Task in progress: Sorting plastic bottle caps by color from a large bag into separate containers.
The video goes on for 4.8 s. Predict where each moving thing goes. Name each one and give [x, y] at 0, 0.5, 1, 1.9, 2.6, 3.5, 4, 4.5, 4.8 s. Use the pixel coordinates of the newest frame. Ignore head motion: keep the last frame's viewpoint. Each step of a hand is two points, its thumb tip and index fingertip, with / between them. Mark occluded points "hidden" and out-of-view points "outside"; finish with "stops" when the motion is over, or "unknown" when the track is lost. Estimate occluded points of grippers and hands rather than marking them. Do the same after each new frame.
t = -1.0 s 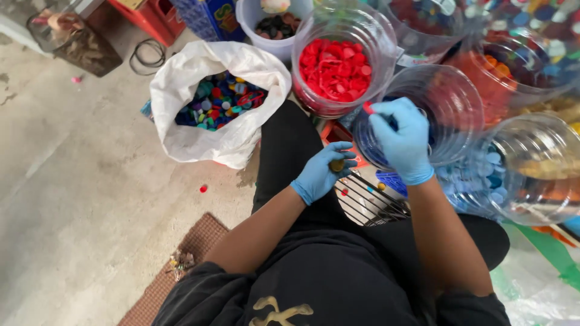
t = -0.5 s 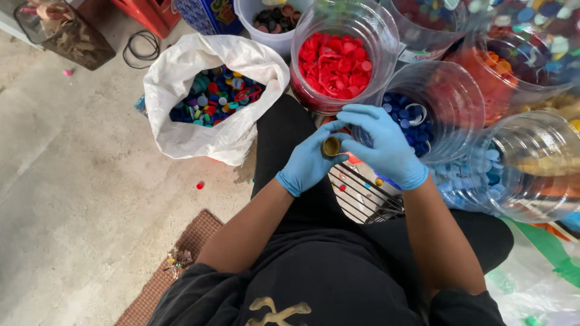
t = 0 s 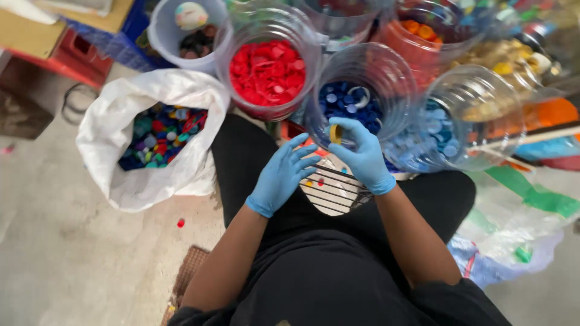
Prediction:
gold bottle cap: [335, 134] [549, 39] hidden hidden hidden hidden hidden hidden hidden
left hand: [290, 142]/[307, 136] [291, 146]/[305, 141] [211, 133]/[219, 130] [179, 138]/[177, 136] [193, 146]/[186, 131] [148, 160]/[148, 152] [155, 162]/[150, 151] [162, 153]/[153, 148] [148, 152]/[146, 149]
right hand: [328, 147]/[333, 117] [565, 40]/[542, 34] [403, 121]/[385, 110] [322, 181]/[316, 176] [330, 182]/[325, 176] [329, 185]/[323, 180] [331, 184]/[324, 180] [333, 185]/[326, 181] [336, 186]/[329, 181]

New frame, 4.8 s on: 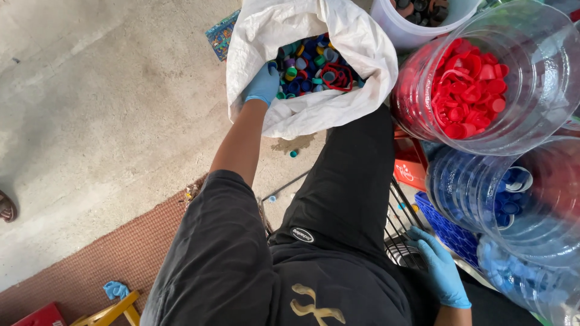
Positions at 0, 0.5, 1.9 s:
left hand: [273, 66]/[271, 60] [284, 76]/[287, 69] [325, 79]/[337, 70]
right hand: [419, 242]/[412, 229] [422, 243]/[414, 230] [432, 254]/[426, 240]

